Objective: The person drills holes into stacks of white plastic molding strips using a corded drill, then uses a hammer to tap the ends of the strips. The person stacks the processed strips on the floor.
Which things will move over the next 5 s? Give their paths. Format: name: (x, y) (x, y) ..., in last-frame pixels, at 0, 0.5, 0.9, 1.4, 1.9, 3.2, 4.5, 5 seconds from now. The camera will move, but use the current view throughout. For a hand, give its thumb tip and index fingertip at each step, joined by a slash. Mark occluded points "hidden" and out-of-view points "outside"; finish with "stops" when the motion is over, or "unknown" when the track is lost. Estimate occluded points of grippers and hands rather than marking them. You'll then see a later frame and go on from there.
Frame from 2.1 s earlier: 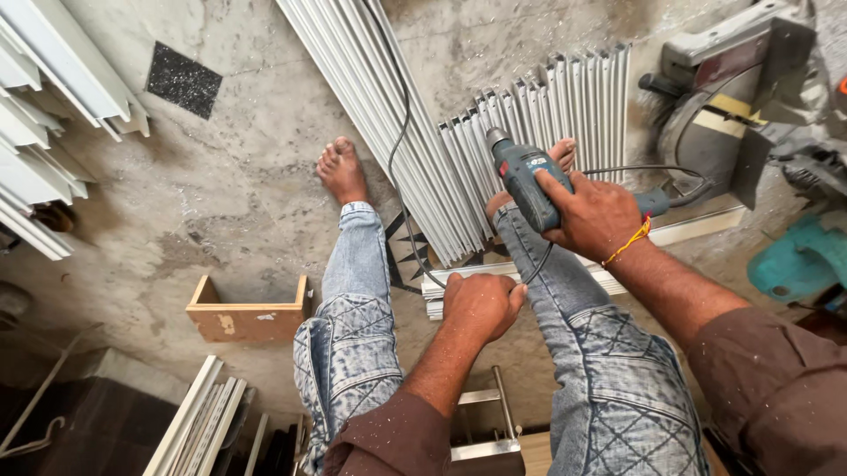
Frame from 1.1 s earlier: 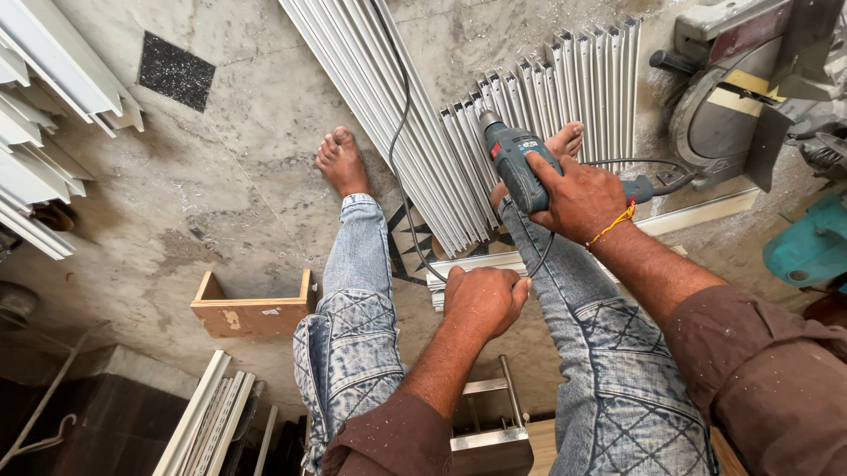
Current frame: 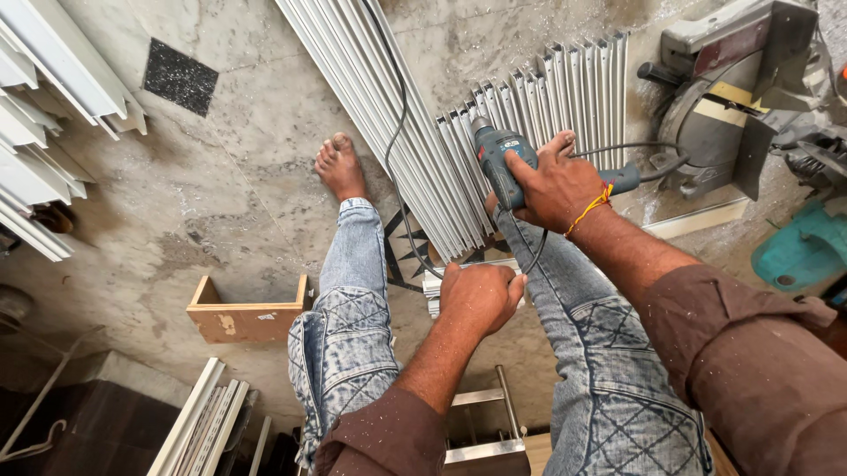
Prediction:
blue-gray corded drill: (506, 165) (499, 161) (507, 187) (503, 183) (505, 181) (492, 182) (497, 184) (489, 182)
right hand: (516, 211)/(508, 147) (503, 193)/(502, 146) (521, 237)/(516, 175) (514, 232)/(512, 171) (514, 233)/(515, 169) (505, 232)/(495, 172) (503, 236)/(502, 172) (505, 228)/(498, 167)

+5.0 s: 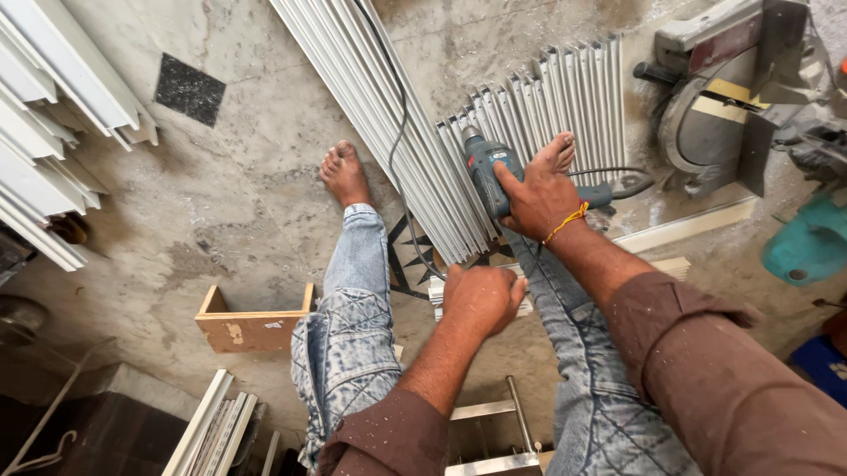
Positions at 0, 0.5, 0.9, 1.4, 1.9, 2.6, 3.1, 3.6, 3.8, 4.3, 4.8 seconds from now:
blue-gray corded drill: (494, 177) (501, 187) (495, 182) (489, 177) (483, 176) (486, 184) (478, 184) (473, 184) (472, 182) stops
left hand: (525, 281)/(509, 293) (525, 282)/(510, 292) (523, 281)/(507, 293) (522, 280)/(505, 291) (516, 273)/(502, 287) (517, 274)/(503, 283) (515, 279)/(500, 289) (512, 280)/(500, 291) (512, 282)/(499, 290) (500, 284)/(485, 290) (504, 283)/(491, 292)
right hand: (511, 223)/(503, 162) (511, 238)/(511, 174) (504, 233)/(505, 171) (495, 228)/(498, 165) (493, 226)/(482, 163) (504, 235)/(492, 172) (493, 234)/(486, 170) (488, 235)/(480, 171) (489, 230)/(477, 171) (484, 227)/(472, 171) (477, 231)/(469, 167)

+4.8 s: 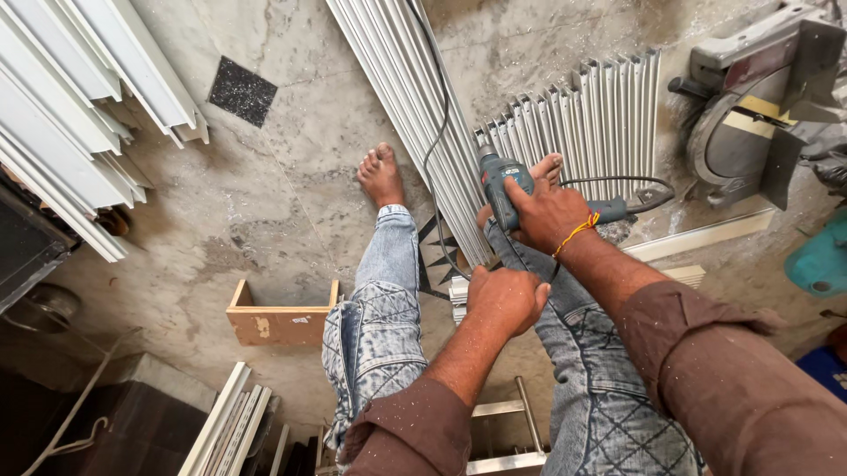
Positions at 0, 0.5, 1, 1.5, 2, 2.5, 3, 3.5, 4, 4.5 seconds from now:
blue-gray corded drill: (506, 189) (507, 191) (531, 214) (811, 365) (599, 426) (594, 446) outside (204, 329) (337, 343) outside
left hand: (547, 289)/(531, 297) (545, 289)/(529, 296) (533, 308)/(519, 309) (361, 333)/(347, 331) (319, 350)/(317, 340) (394, 309)/(365, 273) (396, 341)/(380, 301) outside (484, 421)/(417, 317) (579, 88)/(661, 54)
right hand: (515, 238)/(509, 178) (520, 230)/(509, 182) (550, 263)/(541, 202) (797, 400)/(789, 371) (591, 441)/(588, 428) (590, 457)/(582, 443) outside unknown

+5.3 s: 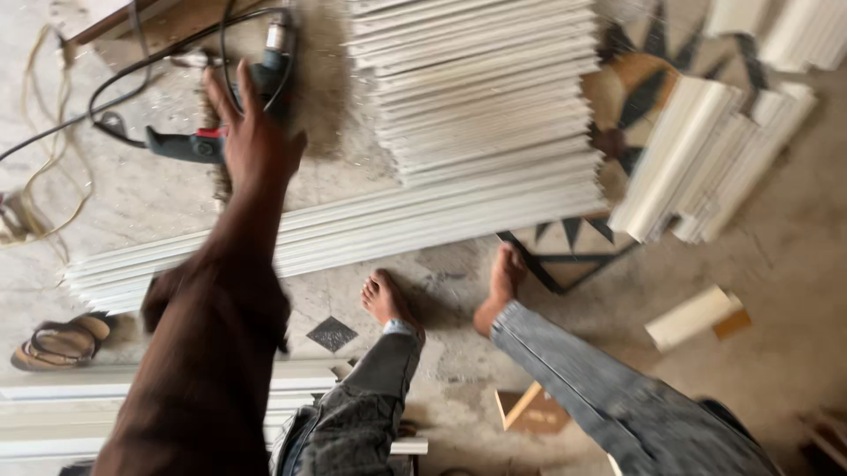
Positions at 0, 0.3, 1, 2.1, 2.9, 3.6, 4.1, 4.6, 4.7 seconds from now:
left hand: (290, 147)/(233, 74) outside outside outside (462, 370)/(453, 333) (323, 224)/(259, 216) (283, 209)/(231, 230) stops
right hand: (507, 276)/(508, 283) (516, 401)/(528, 406) (529, 332)/(530, 339) (510, 297)/(513, 294) (667, 283)/(675, 263) (430, 148)/(420, 86) (434, 145)/(427, 85) (412, 137)/(411, 87) (375, 135)/(378, 109)

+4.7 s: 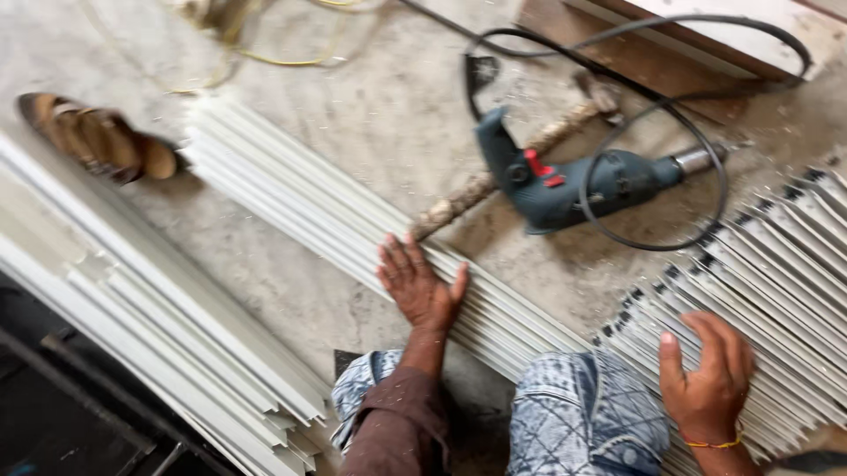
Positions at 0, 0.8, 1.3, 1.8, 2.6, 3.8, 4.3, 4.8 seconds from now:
wooden-handled hammer: (529, 152) (397, 136) (320, 197) (186, 197) (193, 151) (221, 161) (174, 160) (164, 143)
left hand: (464, 264)/(405, 236) (348, 167)/(322, 123) (241, 209)/(288, 177) (200, 189)/(214, 208) (203, 140)/(203, 161) (223, 148)/(243, 178) (176, 145)/(201, 178) (180, 140)/(175, 159)
right hand: (659, 338)/(682, 318) (398, 192)/(400, 160) (357, 311)/(369, 273) (311, 258)/(305, 184) (316, 253)/(310, 183) stops

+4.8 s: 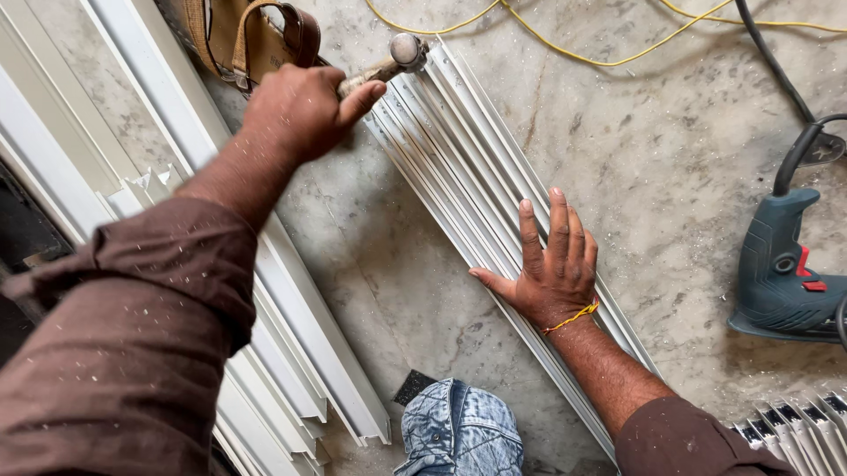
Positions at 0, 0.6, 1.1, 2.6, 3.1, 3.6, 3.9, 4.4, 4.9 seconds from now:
wooden-handled hammer: (349, 87) (354, 95) (355, 102) (352, 128) (341, 125) (321, 99) (351, 126) (365, 147) (344, 145)
left hand: (379, 93)/(337, 107) (384, 100)/(345, 114) (393, 105)/(351, 117) (375, 120)/(355, 140) (366, 114)/(345, 138) (362, 106)/(328, 103) (381, 120)/(348, 147) (390, 137)/(363, 160) (368, 142)/(343, 160)
right hand: (477, 273)/(526, 205) (476, 272)/(528, 205) (479, 270)/(531, 200) (479, 272)/(523, 207) (486, 264)/(523, 206) stops

